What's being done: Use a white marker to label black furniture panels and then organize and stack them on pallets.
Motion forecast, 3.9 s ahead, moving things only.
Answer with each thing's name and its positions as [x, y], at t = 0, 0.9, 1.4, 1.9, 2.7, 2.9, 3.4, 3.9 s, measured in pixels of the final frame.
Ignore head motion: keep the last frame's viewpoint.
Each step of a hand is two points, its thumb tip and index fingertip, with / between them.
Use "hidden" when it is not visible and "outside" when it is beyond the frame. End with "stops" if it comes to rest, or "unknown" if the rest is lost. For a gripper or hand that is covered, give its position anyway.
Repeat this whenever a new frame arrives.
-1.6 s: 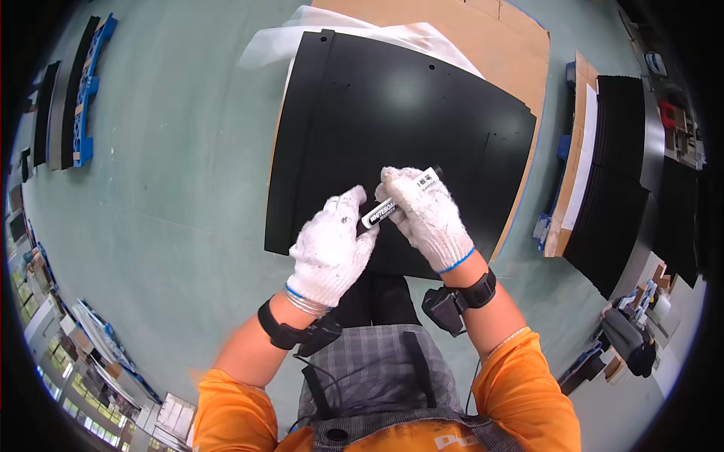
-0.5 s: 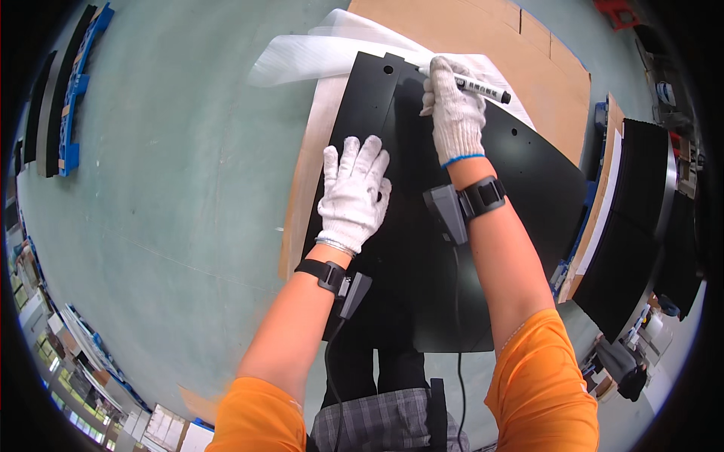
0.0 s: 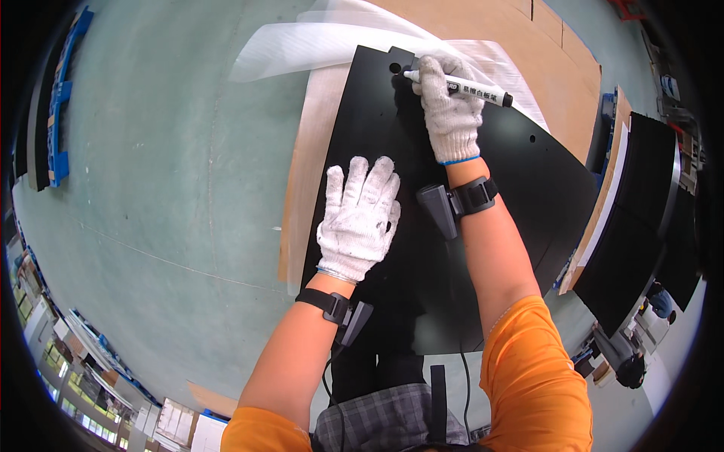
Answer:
white marker with black cap: [459, 87] [461, 91] [459, 90] [461, 91] [466, 92] [476, 89] [486, 206] [493, 335]
right hand: [421, 63]/[420, 68] [422, 70]/[426, 72] [420, 69]/[423, 72] [421, 72]/[424, 74] [432, 67]/[430, 73] [455, 60]/[440, 67] [472, 188]/[459, 196] [468, 331]/[462, 324]

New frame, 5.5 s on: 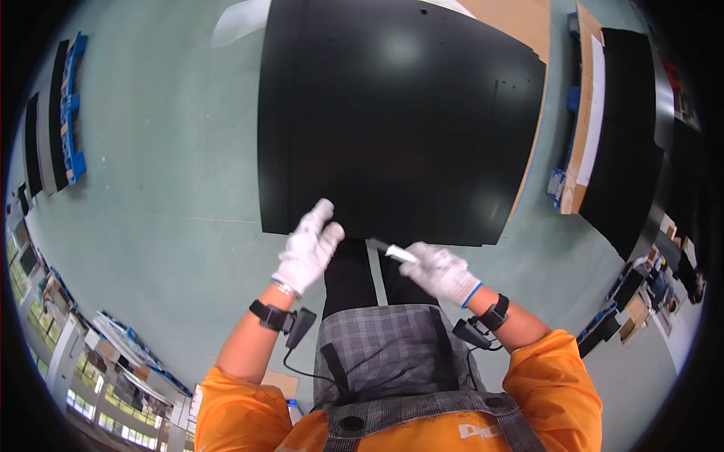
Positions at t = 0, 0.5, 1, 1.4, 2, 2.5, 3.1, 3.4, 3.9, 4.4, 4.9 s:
white marker with black cap: [396, 252] [510, 186] [500, 191] [491, 190] [482, 188] [604, 296] [673, 328] [668, 305] [665, 297] [663, 300] [673, 314]
black furniture panel: [396, 119] [390, 115] [391, 120] [382, 129] [353, 129] [446, 163] [610, 215] [606, 203] [609, 210] [605, 210] [602, 198]
left hand: [308, 222]/[318, 207] [267, 145]/[254, 146] [260, 147]/[247, 152] [255, 164]/[238, 174] [228, 232]/[224, 203] [552, 424]/[501, 399] [616, 380]/[639, 320] [586, 342]/[603, 293] [663, 306]/[685, 274] [658, 147]/[649, 114] [583, 260]/[551, 222]
right hand: [405, 268]/[410, 259] [499, 192]/[498, 201] [489, 196]/[486, 203] [484, 197]/[484, 203] [473, 196]/[469, 203] [574, 333]/[542, 333] [668, 328]/[661, 319] [664, 306]/[657, 299] [660, 302]/[654, 288] [658, 305]/[651, 295] [668, 316]/[660, 304]

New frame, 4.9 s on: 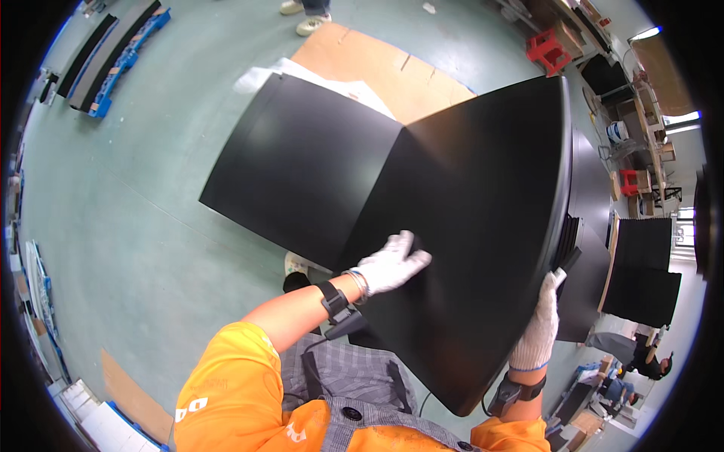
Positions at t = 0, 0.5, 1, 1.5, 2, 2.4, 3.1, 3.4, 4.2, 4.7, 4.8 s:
white marker with black cap: [560, 275] [492, 217] [457, 211] [438, 211] [442, 214] [444, 214] [439, 220] [395, 231] [381, 237] [413, 256] [431, 263]
black furniture panel: [469, 232] [478, 187] [460, 176] [468, 175] [474, 182] [477, 198] [466, 171] [413, 160] [304, 143] [317, 185] [325, 189]
left hand: [426, 255]/[404, 237] [479, 315]/[429, 219] [441, 280]/[397, 201] [430, 257]/[393, 209] [439, 280]/[388, 216] [412, 339]/[358, 269] [416, 307]/[360, 232] [397, 312]/[340, 238] [172, 200]/[169, 179] [153, 249]/[148, 230] [149, 272]/[147, 261]
right hand: [551, 277]/[532, 269] [481, 218]/[464, 200] [442, 211]/[424, 203] [429, 239]/[457, 177] [434, 239]/[455, 179] [435, 240]/[453, 181] [424, 234]/[440, 186] [384, 238]/[376, 238] [376, 231]/[365, 238] [407, 253]/[396, 262] [424, 259]/[413, 267]

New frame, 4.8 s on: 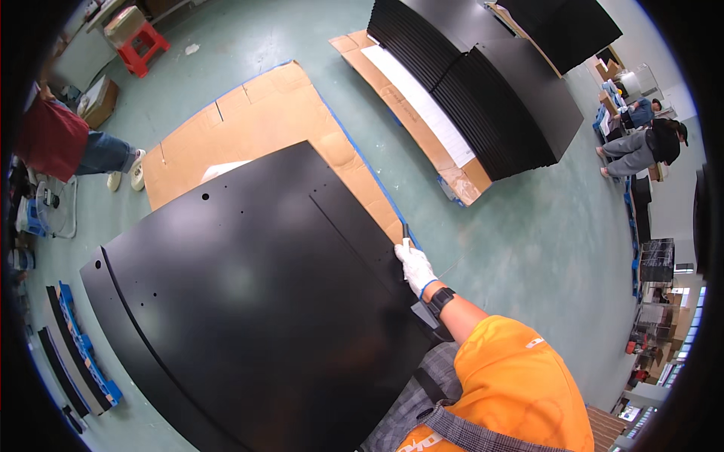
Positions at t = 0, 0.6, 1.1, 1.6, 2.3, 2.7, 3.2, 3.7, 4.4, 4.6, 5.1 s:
white marker with black cap: [406, 242] [590, 189] [626, 261] [638, 266] [642, 247] [644, 206] [606, 121] [572, 99] [560, 89] stops
black furniture panel: [271, 311] [493, 199] [595, 265] [631, 227] [628, 171] [612, 132] [572, 96] [538, 93] [522, 90] [519, 93] [509, 89]
left hand: outside outside/[348, 440] outside/[423, 442] [579, 345]/[561, 334] [619, 182]/[596, 175] [601, 131]/[572, 125] [576, 104]/[555, 118] [545, 117]/[531, 140] [526, 113]/[515, 134] [525, 114]/[513, 136] [533, 117]/[518, 131]
right hand: [398, 247]/[398, 260] [587, 190]/[578, 198] [624, 259]/[617, 268] [638, 261]/[634, 263] [643, 240]/[637, 239] [644, 199]/[639, 201] [602, 117]/[602, 119] [568, 96]/[568, 100] [556, 87]/[555, 91] [552, 90]/[551, 95] [555, 96]/[557, 98]

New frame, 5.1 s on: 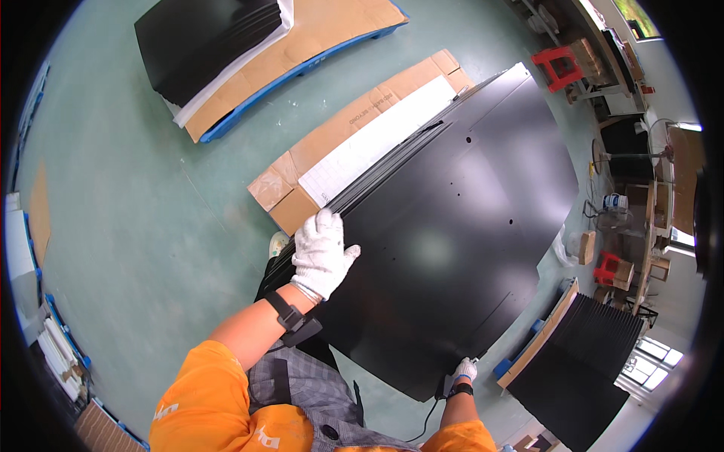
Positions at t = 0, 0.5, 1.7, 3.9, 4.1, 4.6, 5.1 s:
white marker with black cap: [473, 363] [480, 367] [484, 366] hidden [441, 359] [433, 361] [429, 360]
black furniture panel: [436, 254] [440, 257] [452, 257] [459, 320] [452, 328] [452, 328] [461, 332]
left hand: [360, 254]/[327, 224] [354, 265]/[329, 223] [356, 260]/[335, 221] [353, 232]/[330, 199] [361, 236]/[329, 213] [365, 250]/[335, 239] [305, 272]/[305, 243]
right hand: [461, 358]/[459, 362] [464, 369]/[469, 369] [456, 377]/[471, 366] [438, 373]/[435, 369] [435, 366]/[440, 363] [428, 368]/[438, 367] [428, 366]/[435, 365]

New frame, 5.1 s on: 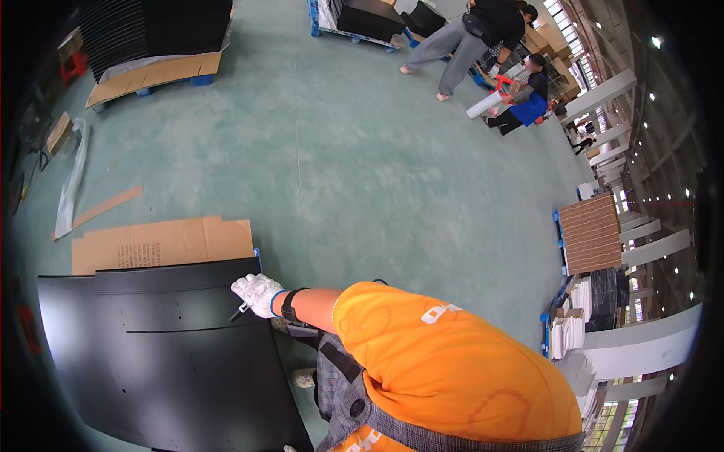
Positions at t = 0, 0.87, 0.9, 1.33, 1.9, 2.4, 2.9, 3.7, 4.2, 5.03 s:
white marker with black cap: [243, 307] [309, 306] [313, 308] [355, 318] [407, 302] [419, 297] [436, 344] [465, 332] [480, 311] [477, 317]
black furniture panel: [204, 362] [212, 367] [212, 370] [213, 383] stops
left hand: [304, 447]/[295, 450] [286, 443]/[297, 448] [285, 444]/[298, 447] outside [341, 437]/[335, 437] [380, 439]/[368, 439] [371, 448]/[365, 451] [396, 410]/[392, 415] [397, 402]/[396, 409] [392, 396]/[397, 403]
right hand: [248, 299]/[240, 288] [315, 312]/[312, 305] [325, 315]/[322, 309] [364, 328]/[362, 321] [416, 308]/[411, 304] [427, 304]/[423, 300] [443, 350]/[438, 343] [468, 339]/[464, 334] [481, 318]/[479, 317] [478, 324]/[477, 324]

